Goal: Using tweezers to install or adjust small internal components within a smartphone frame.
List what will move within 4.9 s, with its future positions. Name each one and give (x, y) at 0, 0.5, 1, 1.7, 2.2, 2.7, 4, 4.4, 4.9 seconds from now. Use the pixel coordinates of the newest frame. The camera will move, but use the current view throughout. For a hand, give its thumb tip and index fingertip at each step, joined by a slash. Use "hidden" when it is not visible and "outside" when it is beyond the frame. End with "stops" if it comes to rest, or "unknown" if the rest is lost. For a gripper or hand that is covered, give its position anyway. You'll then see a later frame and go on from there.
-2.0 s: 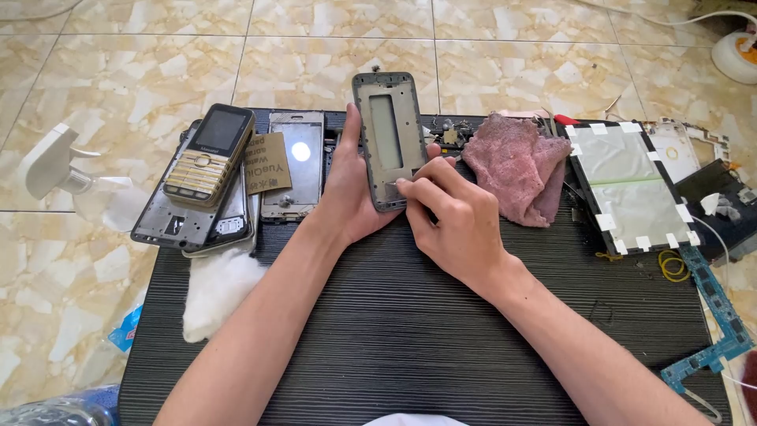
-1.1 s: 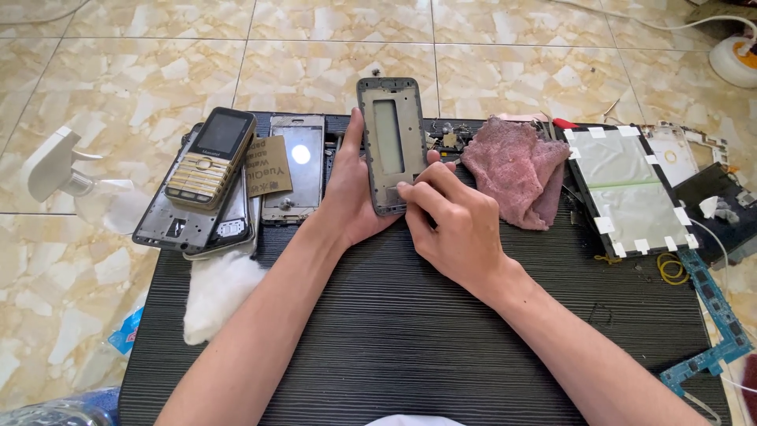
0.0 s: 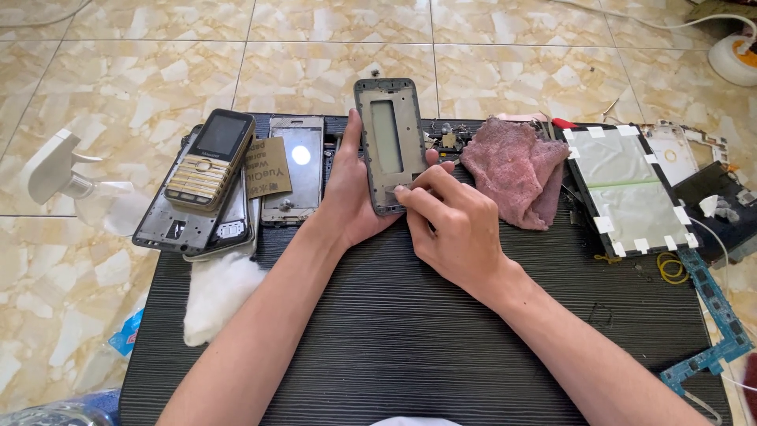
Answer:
gray smartphone frame: (392, 144) (395, 145) (402, 145) (407, 155) stops
left hand: (350, 107)/(420, 127) (353, 110)/(426, 132) (370, 113)/(426, 131) (391, 123)/(422, 143) (398, 123)/(440, 148) (396, 126)/(442, 147) (390, 127)/(441, 144) stops

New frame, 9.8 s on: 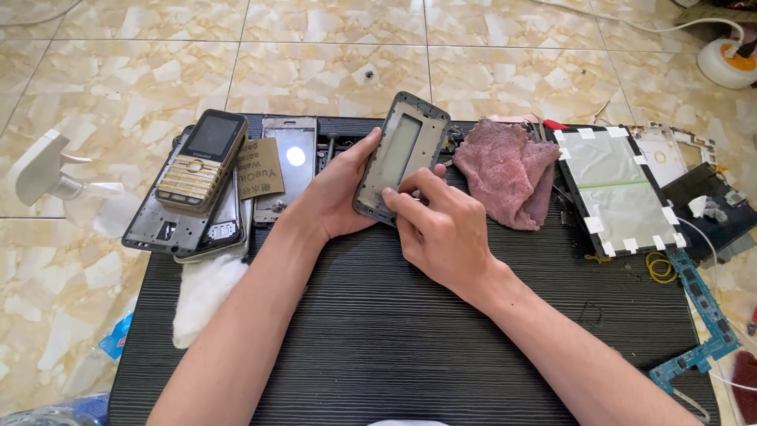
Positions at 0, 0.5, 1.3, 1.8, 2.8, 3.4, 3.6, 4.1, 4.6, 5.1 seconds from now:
metal tweezers: (415, 195) (414, 195) (413, 198) (412, 199) (398, 195) (403, 194) (396, 189) stops
left hand: (381, 128)/(429, 144) (379, 127)/(428, 144) (381, 127)/(430, 144) (382, 127)/(431, 141) (379, 127)/(416, 143) (383, 125)/(414, 146) (383, 126)/(414, 146) (384, 124)/(428, 142) stops
right hand: (404, 198)/(388, 201) (404, 199)/(389, 201) (403, 200)/(387, 204) (402, 203)/(385, 205) (405, 198)/(395, 192) (412, 198)/(408, 191) (414, 193)/(405, 192) (416, 196)/(402, 198) (419, 192)/(408, 198) (418, 194)/(407, 202)

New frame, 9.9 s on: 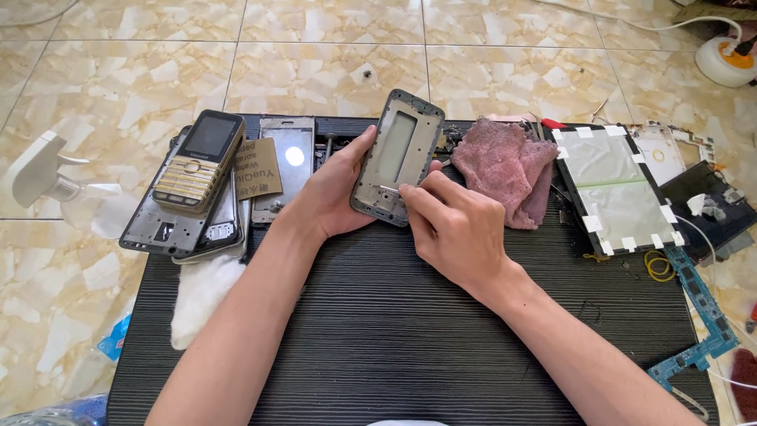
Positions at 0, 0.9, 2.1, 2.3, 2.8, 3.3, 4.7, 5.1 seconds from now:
right hand: (417, 194)/(402, 197) (413, 195)/(402, 203) (413, 199)/(399, 211) (412, 199)/(398, 212) (408, 201)/(398, 213) (408, 200)/(396, 212) (411, 200)/(400, 205) (410, 195)/(401, 202)

